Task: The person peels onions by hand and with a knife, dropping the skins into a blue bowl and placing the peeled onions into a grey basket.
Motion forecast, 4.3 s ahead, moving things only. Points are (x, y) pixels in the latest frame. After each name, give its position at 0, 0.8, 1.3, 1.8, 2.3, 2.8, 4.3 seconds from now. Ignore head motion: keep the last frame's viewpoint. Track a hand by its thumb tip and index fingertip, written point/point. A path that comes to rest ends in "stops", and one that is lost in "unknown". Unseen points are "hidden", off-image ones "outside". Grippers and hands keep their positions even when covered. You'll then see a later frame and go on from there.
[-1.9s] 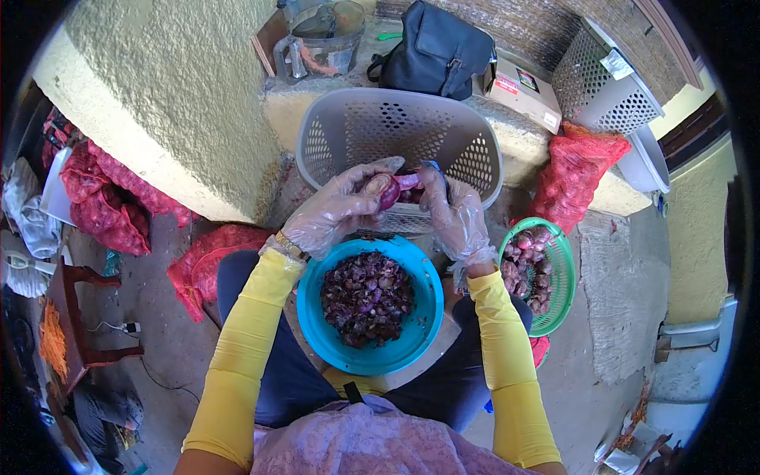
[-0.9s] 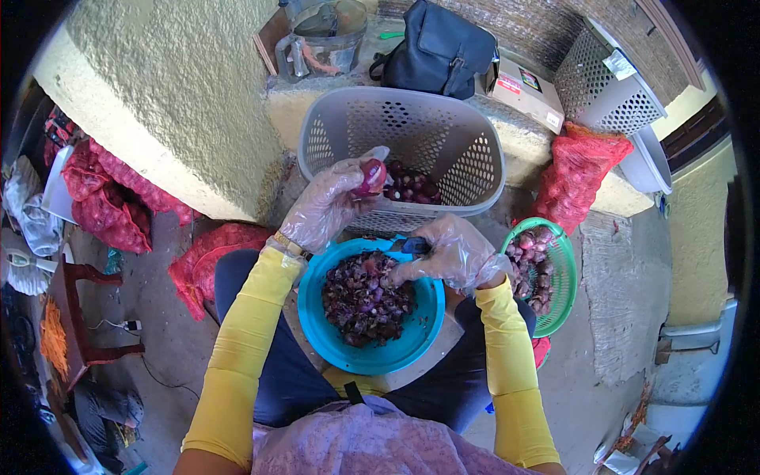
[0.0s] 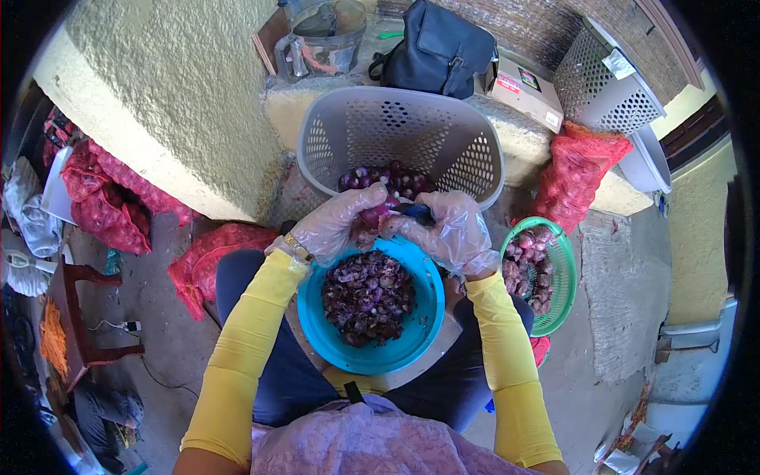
red onion: (374, 216) (379, 217) (379, 208) (375, 198) (367, 199) (375, 207) (380, 211)
blue utility knife: (412, 213) (410, 233) (417, 214) (412, 220) (405, 236) (407, 207) (412, 212)
left hand: (378, 188)/(399, 202) (379, 181)/(393, 212) (379, 181)/(392, 201) (371, 173)/(391, 189) (360, 165)/(383, 180) (367, 173)/(387, 182) (373, 171)/(401, 191)
right hand: (390, 230)/(412, 216) (389, 249)/(423, 237) (395, 229)/(396, 206) (394, 237)/(394, 216) (393, 265)/(391, 246) (388, 232)/(394, 201) (393, 230)/(397, 201)

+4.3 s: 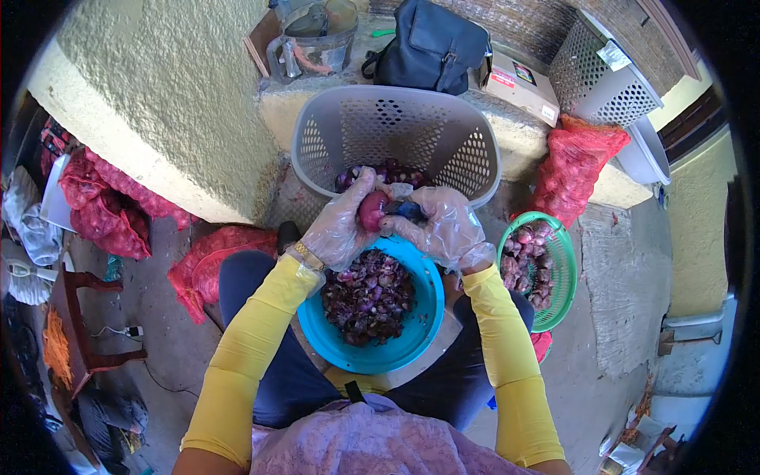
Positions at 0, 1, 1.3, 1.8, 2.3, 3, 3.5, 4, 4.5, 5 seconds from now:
red onion: (374, 210) (371, 208) (372, 208) (372, 209) (375, 195) (377, 202) (376, 199) (374, 188) (378, 181) (384, 185)
blue utility knife: (406, 210) (403, 220) (407, 207) (405, 216) (398, 255) (409, 202) (408, 214) (418, 195) (420, 194) (429, 191)
left hand: (365, 170)/(394, 189) (359, 168)/(388, 187) (362, 167)/(392, 180) (361, 168)/(388, 183) (357, 166)/(384, 170) (373, 174)/(399, 172) (368, 170)/(397, 170) (364, 182)/(381, 161) (383, 198)/(378, 157) (392, 204)/(386, 165)
right hand: (386, 229)/(390, 199) (381, 233)/(391, 220) (383, 229)/(394, 207) (383, 225)/(399, 216) (385, 279)/(413, 256) (389, 227)/(403, 192) (385, 229)/(397, 208) (394, 208)/(404, 200) (399, 200)/(401, 199) (406, 194)/(407, 198)

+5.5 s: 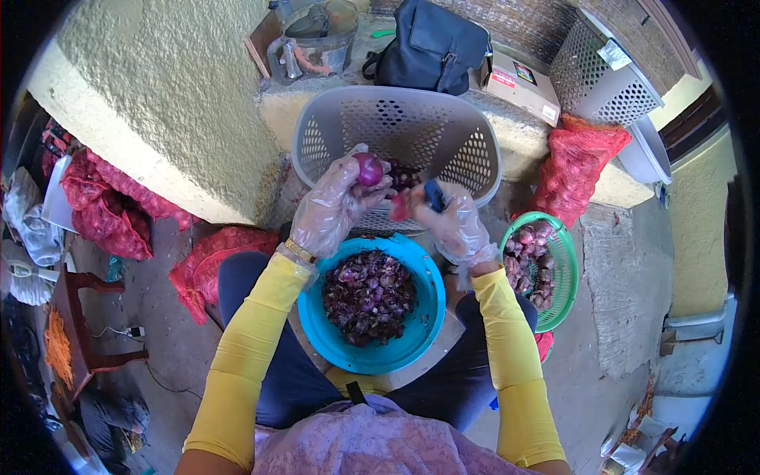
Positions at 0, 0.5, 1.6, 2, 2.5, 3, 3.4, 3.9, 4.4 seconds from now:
red onion: (367, 170) (372, 175) (388, 193) (388, 193) (389, 193) (382, 194) (369, 203) (374, 203) hidden
blue utility knife: (433, 196) (422, 201) (414, 210) (408, 209) (405, 206) (406, 229) (453, 195) (456, 173) (465, 172)
left hand: (351, 162)/(368, 154) (371, 180)/(371, 152) (389, 213)/(390, 184) (390, 213)/(393, 179) (390, 213)/(391, 180) (386, 216)/(390, 182) (360, 199)/(379, 182) (376, 189)/(383, 179) (354, 163)/(375, 179)
right hand: (408, 202)/(414, 207) (419, 226)/(413, 192) (422, 239)/(426, 208) (411, 243)/(419, 211) (411, 241)/(417, 205) (406, 261)/(413, 231) (448, 215)/(441, 201) (453, 190)/(445, 194) (463, 186)/(450, 188)

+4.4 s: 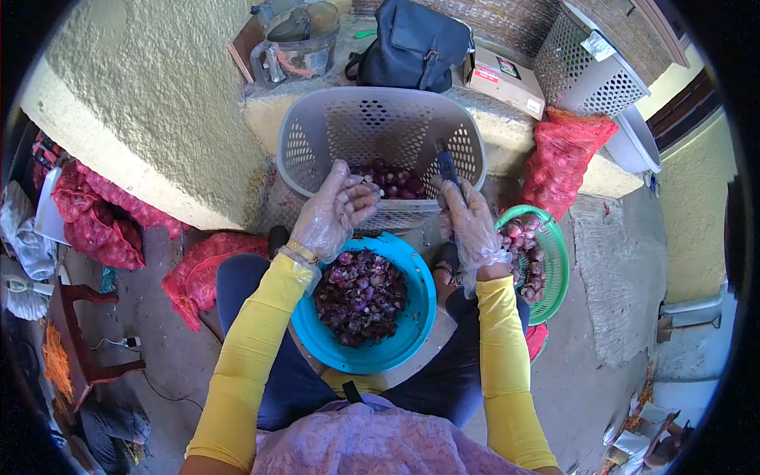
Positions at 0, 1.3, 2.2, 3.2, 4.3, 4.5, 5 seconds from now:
blue utility knife: (448, 169) (520, 266) (424, 172) (415, 179) (413, 180) (413, 180) (419, 178)
red onion: hidden hidden (399, 193) (393, 200) (391, 199) (372, 201) (361, 185)
left hand: (336, 164)/(359, 179) (346, 174)/(364, 176) (388, 198)/(406, 182) (369, 195)/(367, 193) (385, 236)/(385, 171) (383, 233)/(386, 176) (370, 196)/(370, 160)
right hand: (445, 182)/(433, 185) (507, 279)/(516, 278) (388, 217)/(402, 165) (384, 217)/(394, 181) (383, 210)/(389, 192) (387, 212)/(392, 198) (424, 186)/(403, 179)

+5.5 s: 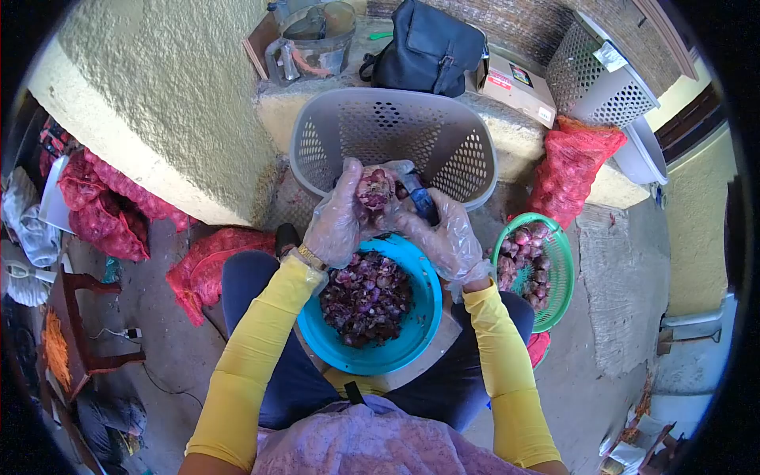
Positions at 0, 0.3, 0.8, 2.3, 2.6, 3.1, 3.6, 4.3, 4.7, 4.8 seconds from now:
blue utility knife: (420, 201) (416, 200) (415, 206) (414, 210) (401, 211) (411, 213) (395, 212) (393, 199) (396, 248) (397, 251)
red onion: (375, 191) (384, 202) (384, 208) (384, 209) (379, 205) (386, 207) (374, 201) (370, 194) (354, 189) (355, 191)
left hand: (352, 156)/(394, 169) (374, 168)/(409, 188) (375, 173)/(406, 196) (370, 170)/(402, 188) (361, 178)/(395, 183) (371, 170)/(406, 192) (342, 179)/(379, 175) (341, 168)/(378, 166) (329, 161)/(365, 166) (334, 161)/(370, 167)
right hand: (397, 219)/(405, 208) (389, 226)/(407, 200) (389, 231)/(420, 202) (392, 226)/(404, 218) (377, 222)/(397, 213) (389, 224)/(402, 220) (374, 212)/(384, 217) (387, 205)/(387, 220) (392, 269)/(405, 251) (391, 271)/(408, 251)

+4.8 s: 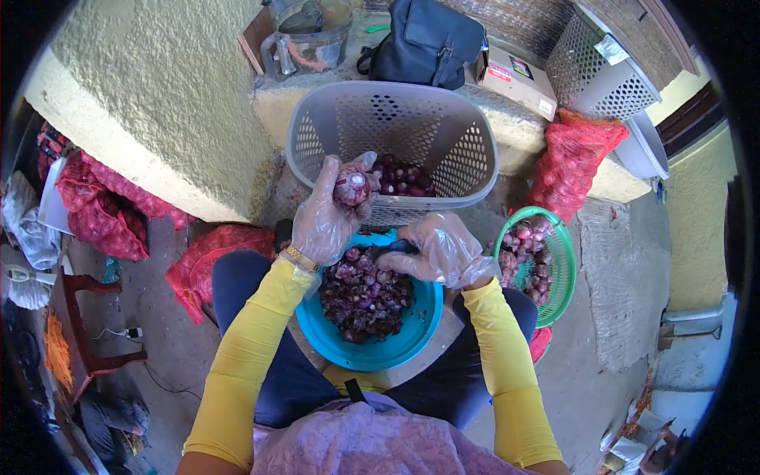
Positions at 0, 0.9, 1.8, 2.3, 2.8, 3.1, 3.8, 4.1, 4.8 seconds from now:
blue utility knife: (397, 247) (412, 194) (398, 234) (415, 197) (407, 198) (425, 195) (421, 184) (426, 196) (406, 207)
red onion: (353, 186) (382, 194) (363, 187) (376, 198) (358, 185) (377, 192) (389, 197) stops
left hand: (331, 156)/(368, 161) (361, 172)/(388, 175) (352, 170)/(362, 159) (363, 175)/(384, 174) (357, 174)/(362, 161) (387, 206)/(381, 173) (391, 211)/(394, 183) stops
right hand: (390, 268)/(407, 247) (391, 207)/(414, 197) (384, 252)/(400, 232) (383, 207)/(388, 193) (394, 225)/(400, 217) (402, 200)/(403, 201) (408, 185)/(408, 192) (416, 199)/(415, 187) (406, 233)/(418, 202)

